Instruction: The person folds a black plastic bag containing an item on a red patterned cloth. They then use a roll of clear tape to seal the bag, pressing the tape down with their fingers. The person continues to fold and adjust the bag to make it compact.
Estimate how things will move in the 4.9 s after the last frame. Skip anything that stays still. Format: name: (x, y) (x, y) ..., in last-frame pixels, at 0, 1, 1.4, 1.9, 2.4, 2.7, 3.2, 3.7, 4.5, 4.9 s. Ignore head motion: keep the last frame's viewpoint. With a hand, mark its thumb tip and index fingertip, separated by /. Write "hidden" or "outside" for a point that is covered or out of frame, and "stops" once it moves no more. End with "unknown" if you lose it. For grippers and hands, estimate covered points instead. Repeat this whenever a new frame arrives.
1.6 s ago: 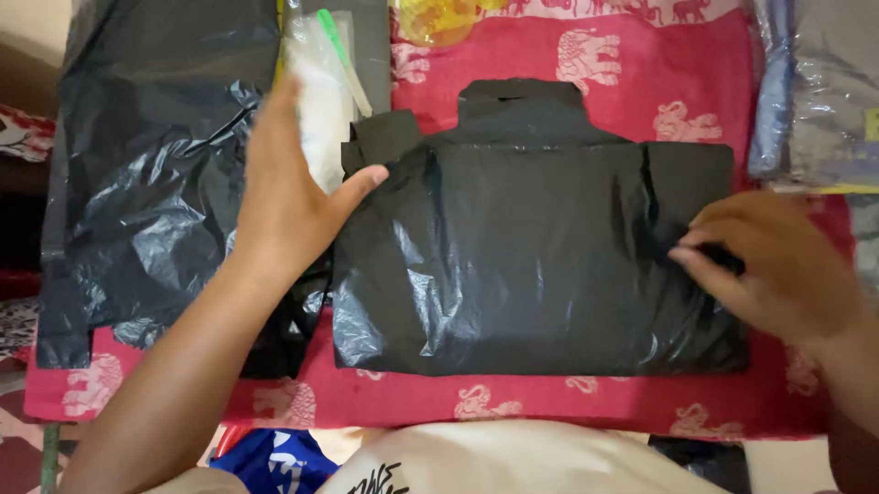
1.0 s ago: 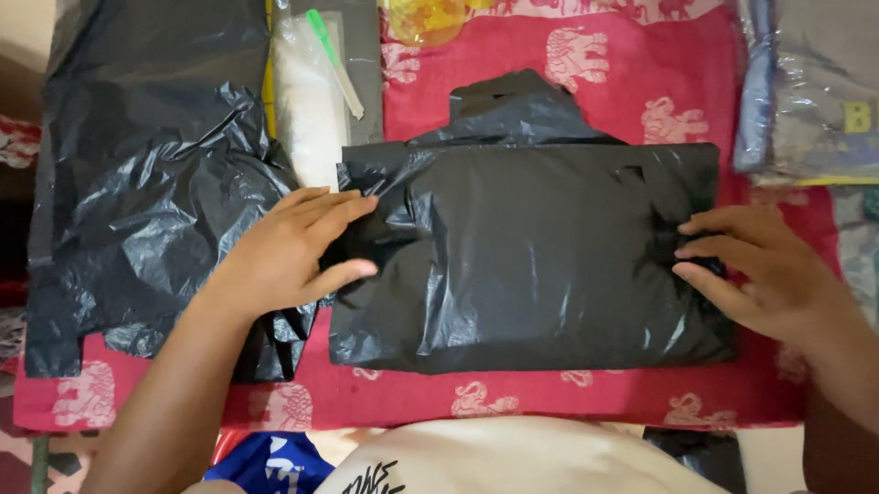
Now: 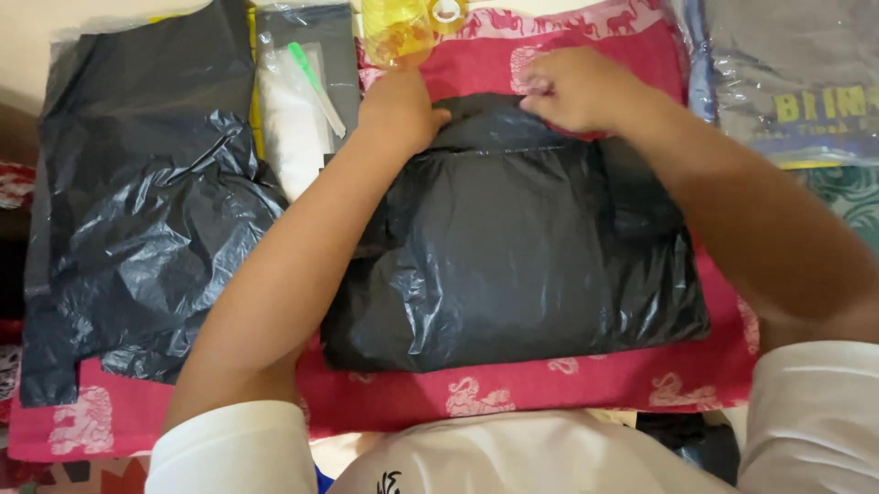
left hand: (440, 116)/(411, 94) (444, 159)/(459, 142) (445, 212)/(460, 208) (478, 256)/(466, 219) (518, 318)/(479, 205) (515, 316)/(482, 199) (515, 314)/(487, 204) (513, 316)/(484, 207) (500, 341)/(484, 217) (514, 341)/(498, 226)
right hand: (534, 105)/(537, 92) (552, 154)/(541, 140) (549, 200)/(543, 199) (540, 251)/(541, 211) (547, 332)/(536, 214) (542, 332)/(537, 210) (538, 327)/(537, 212) (537, 321)/(537, 215) (606, 315)/(589, 233) (561, 382)/(553, 276)

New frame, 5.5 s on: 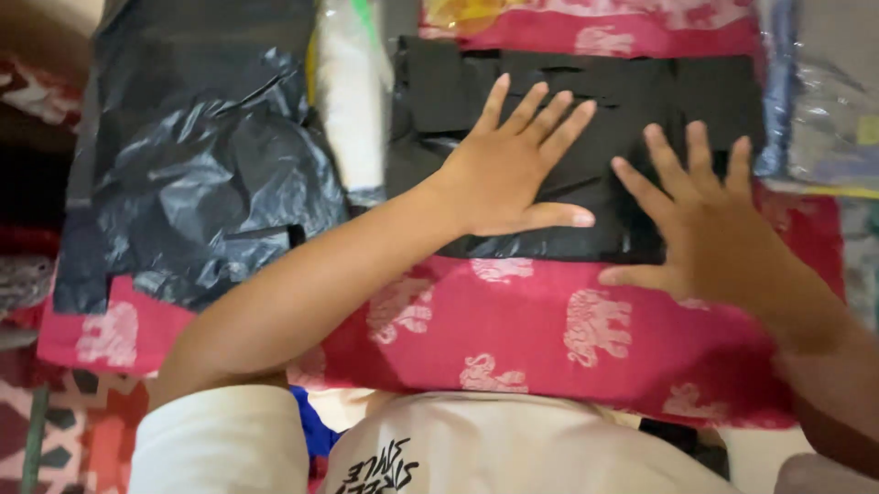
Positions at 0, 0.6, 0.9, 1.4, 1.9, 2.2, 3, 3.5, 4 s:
folded black plastic bag package: (577, 154) (557, 160) (590, 151) (590, 151) (590, 151) (590, 151) (590, 151) (590, 161) (596, 150)
small roll of clear tape: hidden hidden hidden (330, 131) (330, 131) (330, 131) (356, 134) (520, 141) (548, 156)
loose crumpled black plastic bag: (203, 137) (218, 161) (225, 148) (196, 140) (204, 113) (213, 105) (243, 93) stops
left hand: (583, 222)/(582, 105) (335, 279)/(318, 230) (375, 153)/(286, 96) (278, 110)/(223, 60) (330, 150)/(331, 135) (342, 151)/(329, 131) (327, 162)/(339, 140) (507, 151)/(520, 152) (544, 186)/(547, 169)
right hand: (611, 282)/(624, 167) (601, 255)/(615, 174) (594, 266)/(604, 187) (591, 272)/(595, 181) (584, 279)/(583, 197) (582, 275)/(582, 197) (570, 135)/(576, 80) (569, 152)/(575, 120) (566, 164)/(581, 118)

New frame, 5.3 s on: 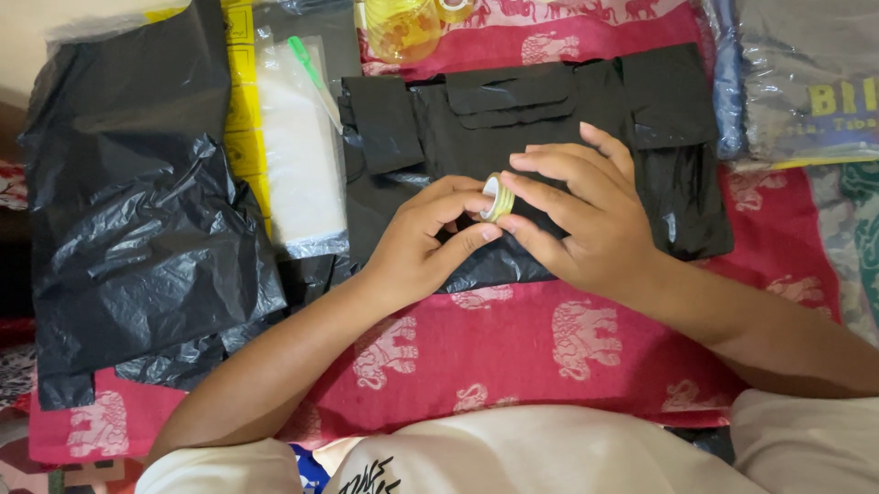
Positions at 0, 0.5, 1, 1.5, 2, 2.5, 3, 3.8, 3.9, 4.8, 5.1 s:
small roll of clear tape: (497, 199) (491, 193) (479, 227) (502, 224) (501, 231) (506, 241) (506, 236) (497, 242) (499, 241) (500, 248) (502, 248)
left hand: (492, 235)/(500, 210) (486, 228)/(490, 199) (506, 240)/(486, 226) (489, 241)/(501, 213) (494, 254)/(500, 227) (478, 260)/(500, 232) (490, 257)/(497, 238) (475, 257)/(493, 240) (472, 257)/(492, 239) (478, 264)/(490, 253) (478, 265)/(488, 255)
right hand: (504, 216)/(506, 181) (510, 224)/(524, 190) (502, 229)/(497, 207) (521, 232)/(519, 204) (511, 242)/(506, 230) (527, 243)/(525, 222) (514, 243)/(509, 226) (515, 248)/(509, 229) (515, 247)/(510, 227) (514, 252)/(510, 234) (517, 249)/(511, 235)

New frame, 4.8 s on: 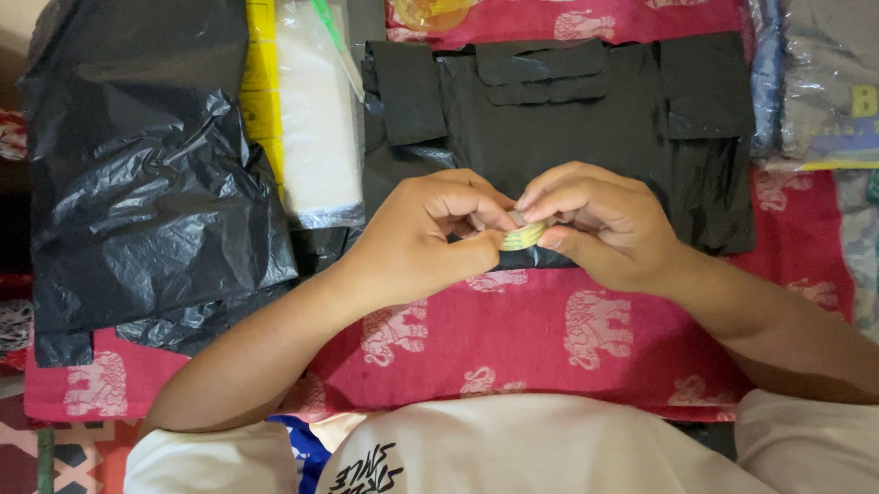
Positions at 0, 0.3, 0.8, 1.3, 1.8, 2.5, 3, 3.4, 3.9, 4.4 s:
small roll of clear tape: (521, 233) (523, 233) (526, 227) (523, 229) (527, 228) (525, 224) (518, 228) (538, 194) (531, 216) (527, 232)
left hand: (498, 248)/(511, 237) (497, 249)/(508, 240) (503, 244)/(516, 231) (503, 247)/(507, 237) (505, 244)/(514, 235) (508, 240)/(511, 227) (510, 253)/(507, 231) (521, 231)/(526, 196) (515, 222)/(528, 190) (522, 231)/(528, 205)
right hand: (535, 238)/(532, 219) (538, 235)/(532, 221) (548, 226)/(541, 212) (542, 229)/(536, 215) (542, 231)/(540, 212) (541, 227)/(538, 212) (541, 234)/(538, 216) (575, 190)/(577, 141) (563, 222)/(544, 193) (544, 241)/(556, 225)

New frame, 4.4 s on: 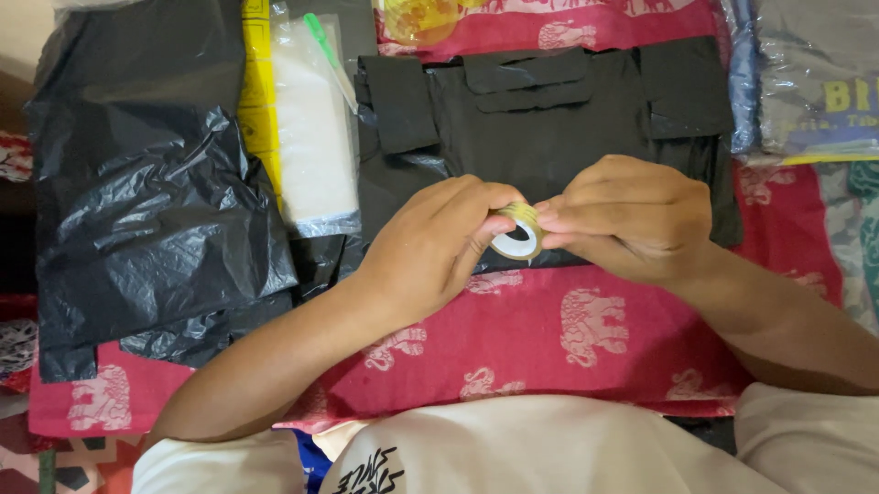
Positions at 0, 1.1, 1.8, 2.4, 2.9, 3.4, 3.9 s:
small roll of clear tape: (515, 232) (519, 232) (524, 244) (523, 241) (525, 242) (527, 248) (523, 242)
left hand: (510, 230)/(515, 205) (510, 233)/(513, 210) (515, 247)/(523, 215) stops
right hand: (533, 240)/(543, 224) (536, 245)/(555, 236) (537, 256)/(556, 230) (540, 263)/(564, 219) (538, 270)/(570, 240) (539, 272)/(567, 236) (536, 263)/(553, 232)

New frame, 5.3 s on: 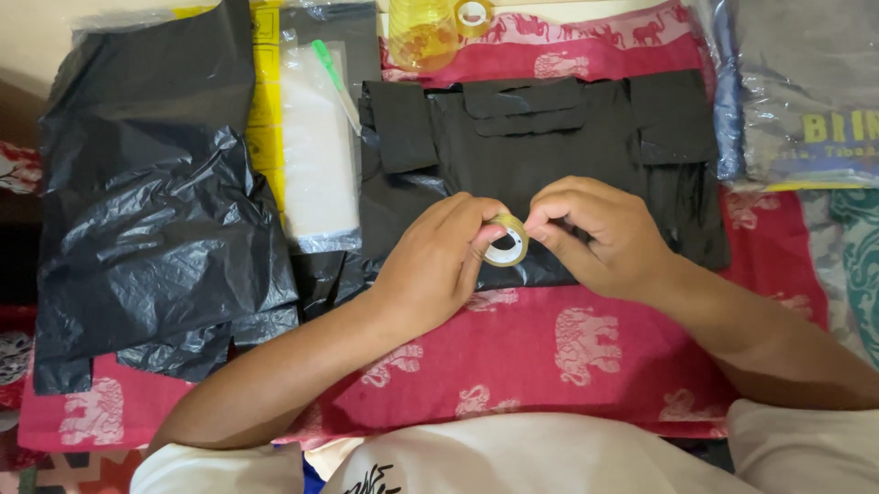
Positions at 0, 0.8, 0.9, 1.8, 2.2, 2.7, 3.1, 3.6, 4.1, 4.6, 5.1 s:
small roll of clear tape: (504, 240) (512, 245) (515, 247) (518, 235) (524, 239) (494, 214) (507, 267) (504, 281) (498, 280) (496, 297) (400, 232)
left hand: (500, 229)/(504, 218) (507, 237)/(516, 216) (509, 239)/(517, 219) (489, 230)/(499, 166) (526, 267)/(523, 236) (506, 245)/(495, 225) (527, 293)/(513, 212) (522, 307)/(534, 228) (521, 294)/(524, 217) (520, 322)/(542, 236) (419, 265)/(409, 131)
right hand: (534, 226)/(533, 227) (561, 240)/(557, 228) (559, 235)/(548, 214) (542, 217)/(543, 212) (549, 218)/(549, 215) (562, 217)/(566, 212) (562, 212)/(560, 206) (552, 225)/(548, 215) (565, 217)/(562, 210) (553, 232)/(550, 229) (411, 117)/(409, 116)

